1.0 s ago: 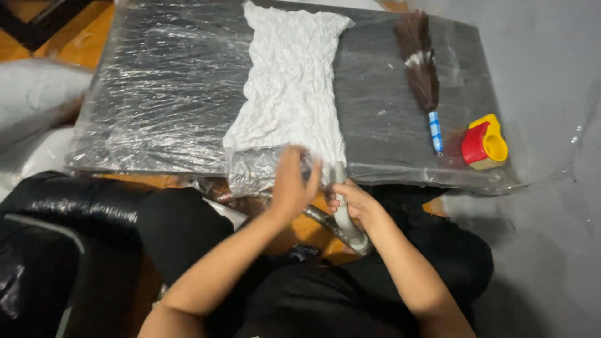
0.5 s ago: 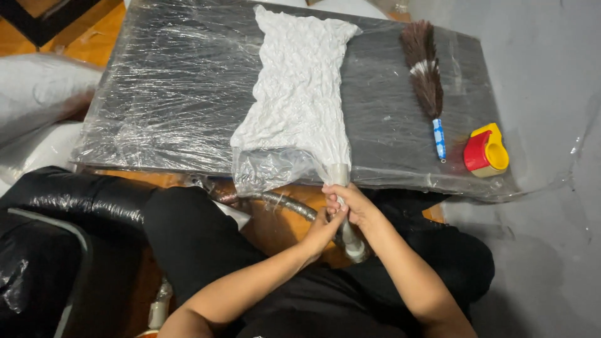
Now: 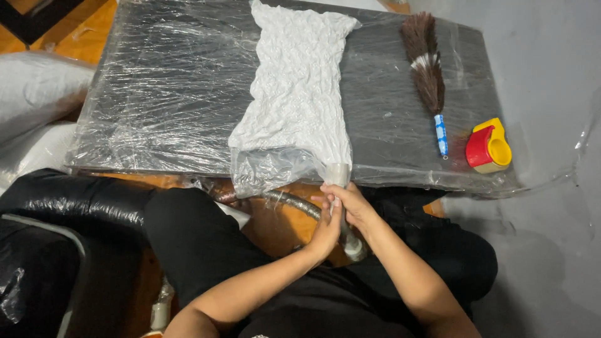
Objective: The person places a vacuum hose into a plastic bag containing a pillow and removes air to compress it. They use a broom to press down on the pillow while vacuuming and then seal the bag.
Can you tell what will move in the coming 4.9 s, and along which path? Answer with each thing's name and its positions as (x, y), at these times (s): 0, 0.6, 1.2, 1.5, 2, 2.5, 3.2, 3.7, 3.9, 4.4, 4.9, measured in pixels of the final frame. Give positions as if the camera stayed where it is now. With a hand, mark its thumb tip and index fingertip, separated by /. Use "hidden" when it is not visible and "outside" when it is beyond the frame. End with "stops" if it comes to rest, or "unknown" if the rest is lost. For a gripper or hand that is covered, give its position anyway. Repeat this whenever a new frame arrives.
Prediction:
gray vacuum hose with nozzle: (342, 212) (338, 212) (336, 211) (336, 207) (336, 206) (335, 209) (332, 214) (331, 216) (331, 217) (332, 229) (332, 216)
white pillow in clear plastic bag: (296, 94) (296, 99) (294, 99) (294, 95) (294, 99) (292, 108) (291, 115) (288, 121) (288, 122) (298, 117) (297, 114)
left hand: (344, 183)/(336, 192) (341, 197)/(341, 202) (339, 200)/(341, 216) (342, 204)/(341, 216) (345, 207)/(340, 215) (346, 211)/(342, 218) (346, 220)/(335, 219) (343, 225)/(332, 227) (346, 231)/(335, 232) (345, 238)/(333, 237) (345, 218)/(334, 223)
right hand: (319, 188)/(327, 194) (320, 184)/(326, 191) (319, 186)/(320, 188) (323, 173)/(326, 189) (322, 169)/(324, 179) (320, 165)/(324, 174) (316, 169)/(321, 175) (313, 169)/(317, 177) (314, 169)/(318, 178) (337, 164)/(341, 162) (357, 167)/(362, 158)

